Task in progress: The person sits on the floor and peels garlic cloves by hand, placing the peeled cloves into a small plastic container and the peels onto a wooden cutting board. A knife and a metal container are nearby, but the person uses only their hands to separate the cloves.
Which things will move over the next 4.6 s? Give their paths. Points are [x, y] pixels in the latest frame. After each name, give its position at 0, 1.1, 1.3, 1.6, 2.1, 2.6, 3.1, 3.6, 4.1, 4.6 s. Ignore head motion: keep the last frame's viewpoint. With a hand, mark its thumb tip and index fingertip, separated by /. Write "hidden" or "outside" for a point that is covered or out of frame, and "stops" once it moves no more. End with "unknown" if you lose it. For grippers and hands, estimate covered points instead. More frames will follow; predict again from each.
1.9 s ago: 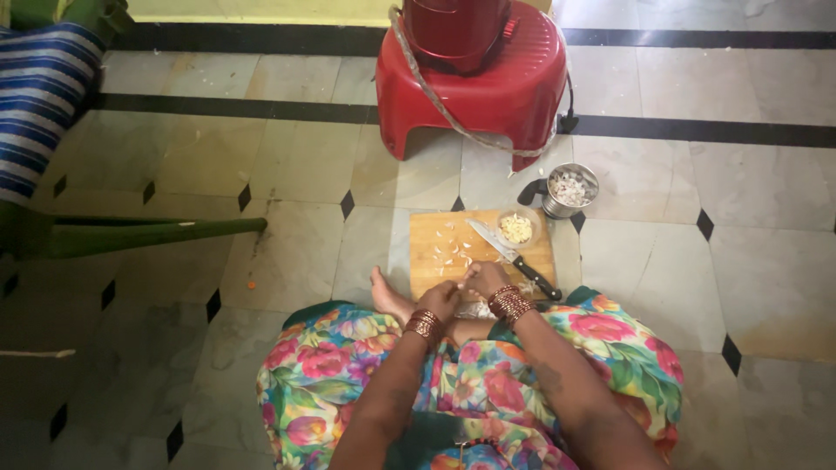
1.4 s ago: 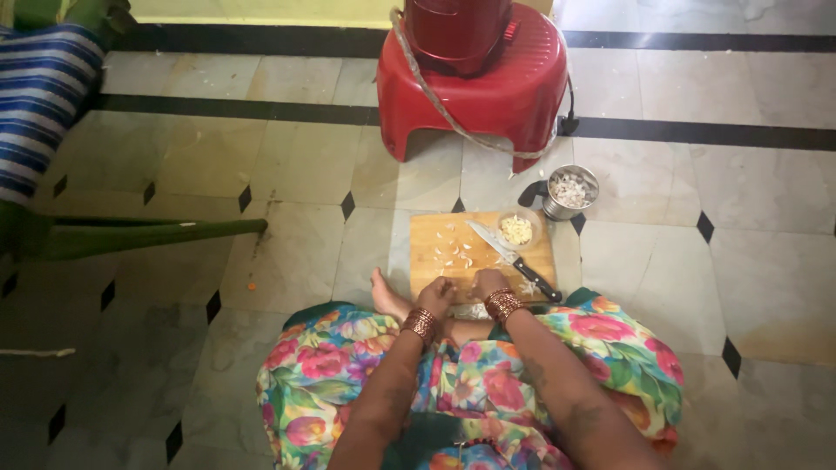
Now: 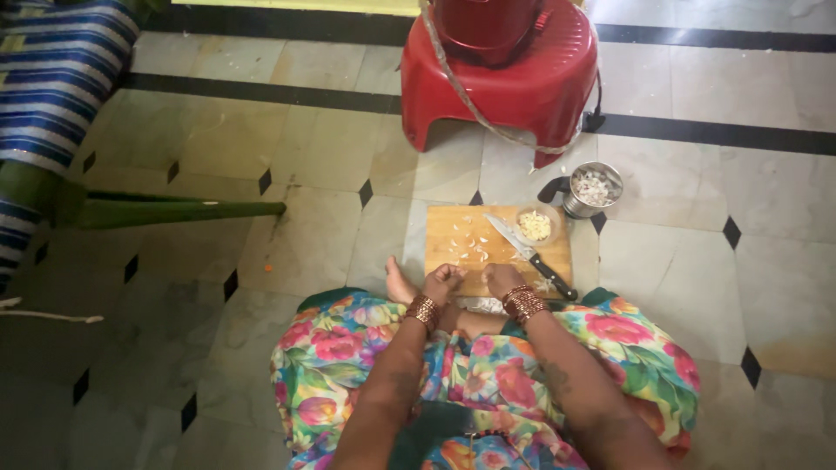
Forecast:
garlic clove: [461, 273] [470, 278] [469, 277] [482, 286] [474, 275] stops
left hand: [467, 271]/[466, 270] [467, 285]/[469, 280] [467, 278]/[466, 285] [475, 292]/[473, 288] [471, 280]/[469, 277] [467, 276]/[467, 274] [467, 274]/[465, 275] [464, 273]/[465, 275] [469, 276]/[472, 274] [468, 274]/[472, 273]
right hand: [483, 276]/[485, 278] [478, 280]/[478, 279] [484, 268]/[488, 268] [488, 281]/[497, 276] [478, 272]/[479, 274] [478, 271]/[474, 268] stops

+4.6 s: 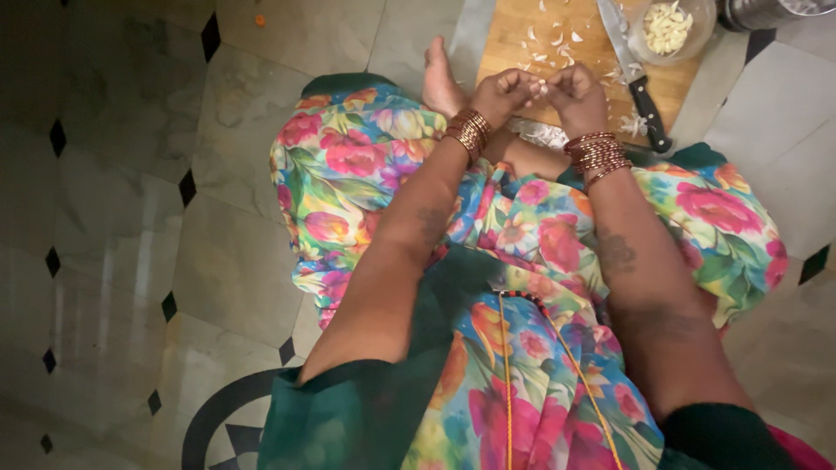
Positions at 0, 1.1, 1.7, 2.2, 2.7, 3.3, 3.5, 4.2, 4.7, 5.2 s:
garlic clove: [543, 89] [541, 104] [526, 90] [533, 95] [534, 94] [532, 91] [533, 94] [531, 93] [533, 100] [547, 90]
left hand: [534, 86]/[539, 86] [540, 102]/[539, 96] [531, 90]/[532, 85] [532, 101]/[538, 90] [533, 98]/[533, 92] [534, 96]/[523, 96] [533, 97]/[525, 96] [532, 94]/[527, 94] [532, 98]/[529, 98] [534, 107]/[528, 101]
right hand: [544, 87]/[551, 81] [542, 85]/[539, 95] [524, 110]/[537, 110] [535, 100]/[543, 89] [537, 92]/[545, 90] [538, 92]/[545, 88] [538, 93]/[537, 94] [539, 89]/[538, 89] [532, 97]/[526, 93] [551, 85]/[550, 81]

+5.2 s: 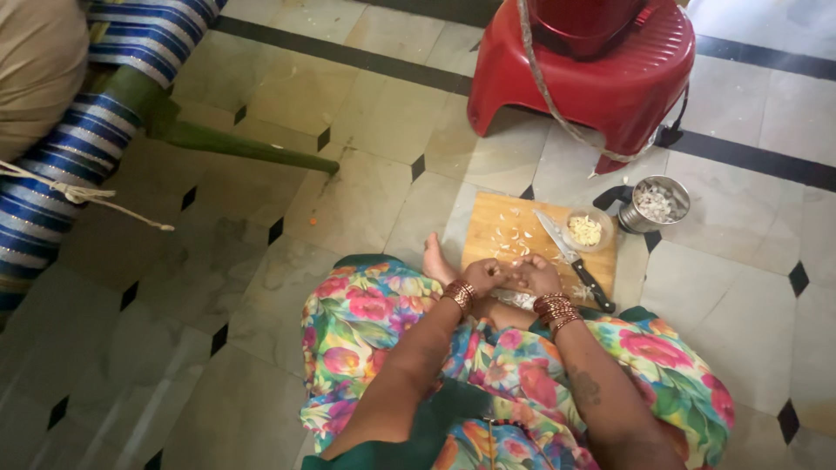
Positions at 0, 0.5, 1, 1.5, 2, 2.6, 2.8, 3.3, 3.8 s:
left hand: [508, 276]/[504, 273] [507, 271]/[504, 268] [509, 273]/[501, 271] [500, 258]/[496, 266] [506, 267]/[504, 266] [509, 268]/[504, 270] [508, 267]/[504, 268] [507, 265]/[499, 268] [500, 280]/[496, 275]
right hand: [518, 262]/[517, 259] [510, 269]/[510, 267] [508, 268]/[508, 269] [519, 260]/[515, 259] [515, 266]/[512, 261] [511, 265]/[510, 261] [511, 267]/[509, 263] [508, 264]/[506, 264] [558, 261]/[556, 258]

